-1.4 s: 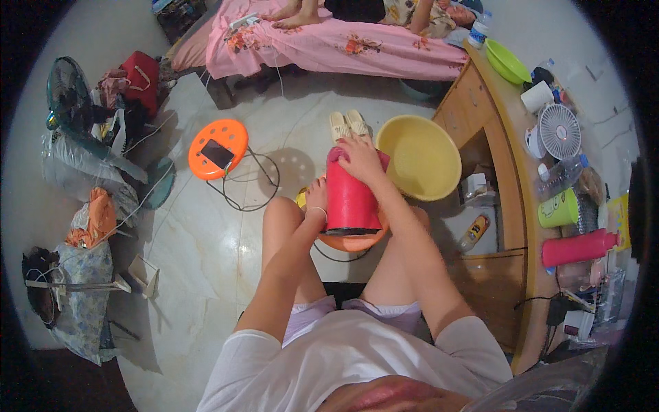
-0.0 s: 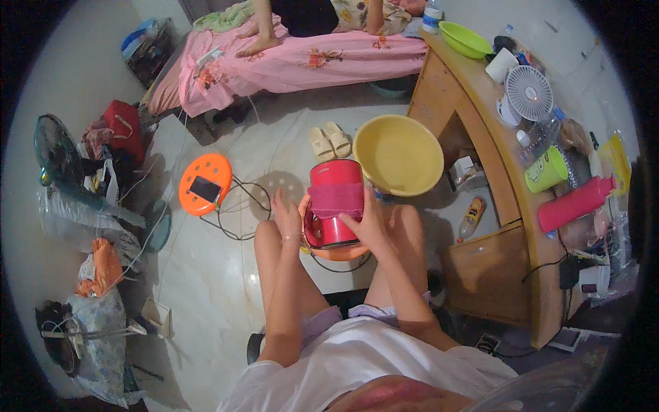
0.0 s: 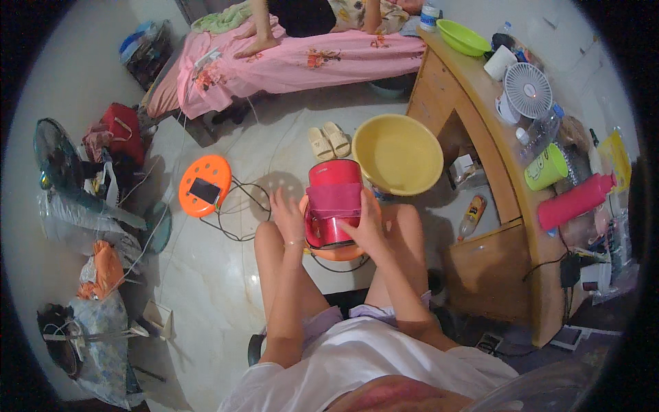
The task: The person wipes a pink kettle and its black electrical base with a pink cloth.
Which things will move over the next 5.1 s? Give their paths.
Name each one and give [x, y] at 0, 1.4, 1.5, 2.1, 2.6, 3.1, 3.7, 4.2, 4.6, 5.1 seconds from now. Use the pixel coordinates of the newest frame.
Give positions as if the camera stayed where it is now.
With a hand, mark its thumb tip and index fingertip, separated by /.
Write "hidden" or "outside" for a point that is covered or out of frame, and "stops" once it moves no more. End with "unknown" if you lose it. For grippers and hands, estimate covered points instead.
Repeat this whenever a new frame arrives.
pink cloth: [335, 200] [317, 172] [322, 179] [320, 168] [331, 191] [330, 194] [321, 176] [320, 180] [330, 207] [317, 169]
left hand: [296, 198]/[281, 186] [344, 177]/[332, 153] [348, 193]/[337, 163] [341, 166]/[337, 153] [349, 195]/[345, 177] [348, 193]/[339, 175] [342, 170]/[330, 155] [343, 178]/[333, 161] [348, 201]/[338, 182] [340, 159]/[330, 146]
right hand: [340, 221]/[364, 188] [332, 234]/[356, 198] [334, 235]/[358, 199] [330, 233]/[353, 197] [333, 234]/[356, 198] [334, 233]/[356, 197] [335, 233]/[358, 195] stops

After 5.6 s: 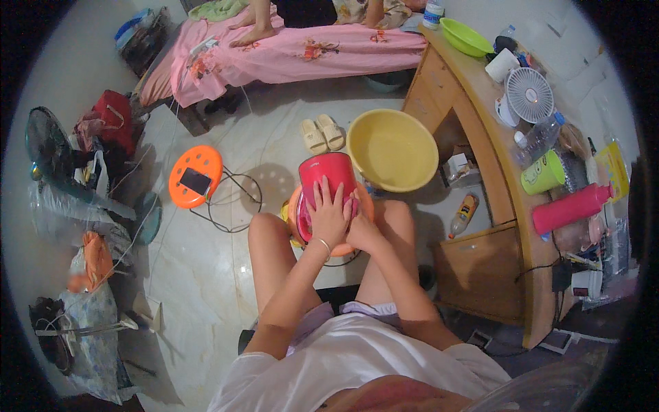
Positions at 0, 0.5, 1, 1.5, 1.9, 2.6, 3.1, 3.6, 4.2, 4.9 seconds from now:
pink cloth: [328, 206] [317, 173] [325, 185] [324, 212] [309, 166] [314, 168] [316, 206] [319, 169] [319, 166] [319, 185]
left hand: [349, 204]/[340, 186] [348, 173]/[339, 156] [346, 182]/[340, 165] [336, 212]/[335, 193] [324, 161]/[313, 146] [334, 162]/[324, 149] [336, 206]/[331, 186] [328, 159]/[328, 144] [339, 169]/[325, 153] [326, 193]/[325, 175]
right hand: [336, 233]/[344, 194] [329, 230]/[347, 190] [331, 233]/[347, 191] [329, 234]/[349, 191] [324, 234]/[349, 190] [327, 234]/[351, 191] [325, 234]/[347, 193] stops

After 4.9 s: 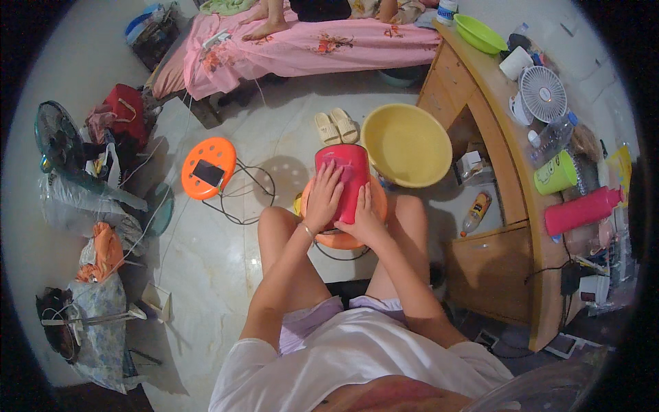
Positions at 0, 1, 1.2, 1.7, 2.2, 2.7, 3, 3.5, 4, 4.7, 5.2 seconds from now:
pink cloth: [334, 178] [334, 153] [348, 175] [334, 148] [343, 187] [331, 157] [346, 194] [336, 150] [337, 194] [344, 186] [343, 153]
left hand: [341, 186]/[340, 169] [343, 158]/[347, 146] [351, 186]/[356, 174] [343, 148]/[344, 137] [350, 203]/[352, 184] [344, 164]/[342, 148] [352, 210]/[356, 193] [342, 152]/[340, 136] [343, 207]/[347, 192] [351, 194]/[357, 181] [341, 157]/[347, 148]

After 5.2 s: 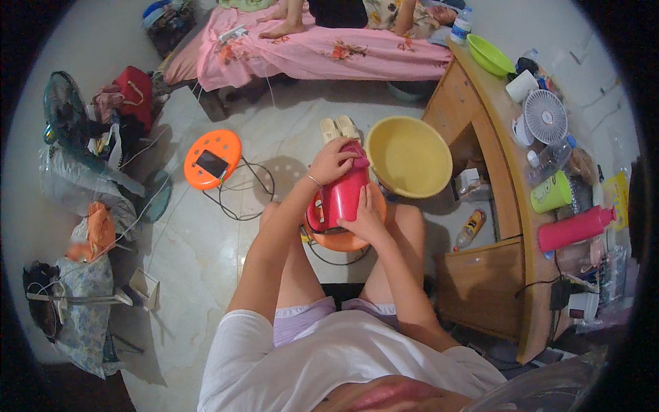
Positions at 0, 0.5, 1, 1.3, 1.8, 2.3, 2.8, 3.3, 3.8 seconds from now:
pink cloth: [350, 157] [348, 177] [334, 175] [337, 174] [337, 162] [338, 154] [346, 182] [336, 146] [327, 151]
left hand: [348, 160]/[355, 152] [352, 182]/[356, 175] [334, 173]/[333, 160] [339, 183]/[345, 170] [350, 173]/[347, 158] [349, 156]/[348, 143] [354, 196]/[356, 179] [347, 147]/[343, 136] [338, 155]/[323, 142]
right hand: [338, 223]/[365, 185] [339, 225]/[365, 188] [336, 226]/[365, 190] [339, 226]/[364, 188] [340, 226]/[368, 188] [335, 227]/[363, 188] [337, 233]/[362, 189] [349, 234]/[361, 188] [358, 226]/[369, 194]

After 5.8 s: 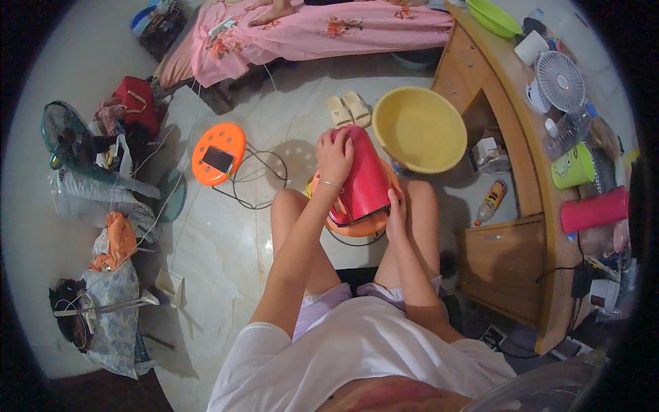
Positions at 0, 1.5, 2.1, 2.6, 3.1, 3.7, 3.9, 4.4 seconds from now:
pink kettle with black lid: [358, 179] [357, 158] [349, 170] stops
pink cloth: [338, 142] [337, 134] [342, 132] [340, 149] [340, 134] [344, 131] [349, 133] [323, 149]
left hand: [348, 140]/[345, 130] [343, 149]/[342, 134] [350, 129]/[345, 125] [352, 165]/[347, 146] [337, 138]/[336, 132] [338, 123]/[343, 120] [341, 131]/[340, 127] [347, 133]/[340, 123]
right hand: [392, 188]/[390, 182] [357, 125]/[359, 116] [362, 141]/[365, 132] stops

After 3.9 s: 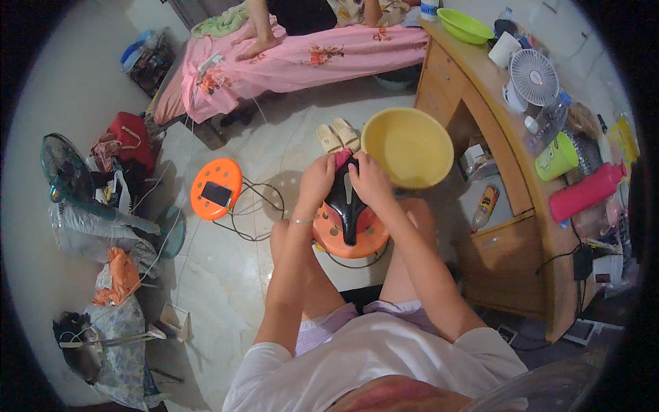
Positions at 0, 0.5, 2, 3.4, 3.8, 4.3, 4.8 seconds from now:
pink cloth: [340, 160] [317, 178] [327, 185] [322, 178] [321, 181] [341, 166] [349, 195]
left hand: [332, 159]/[331, 155] [338, 160]/[331, 151] [340, 194]/[331, 177] [364, 163]/[356, 140] [336, 203]/[317, 184] [336, 212]/[337, 212] [339, 217]/[344, 210]
right hand: [351, 165]/[358, 158] [348, 165]/[356, 158] [348, 165]/[355, 156] [372, 146]/[362, 145] [321, 163]/[318, 154] [324, 154]/[327, 150] [322, 218]/[317, 197]

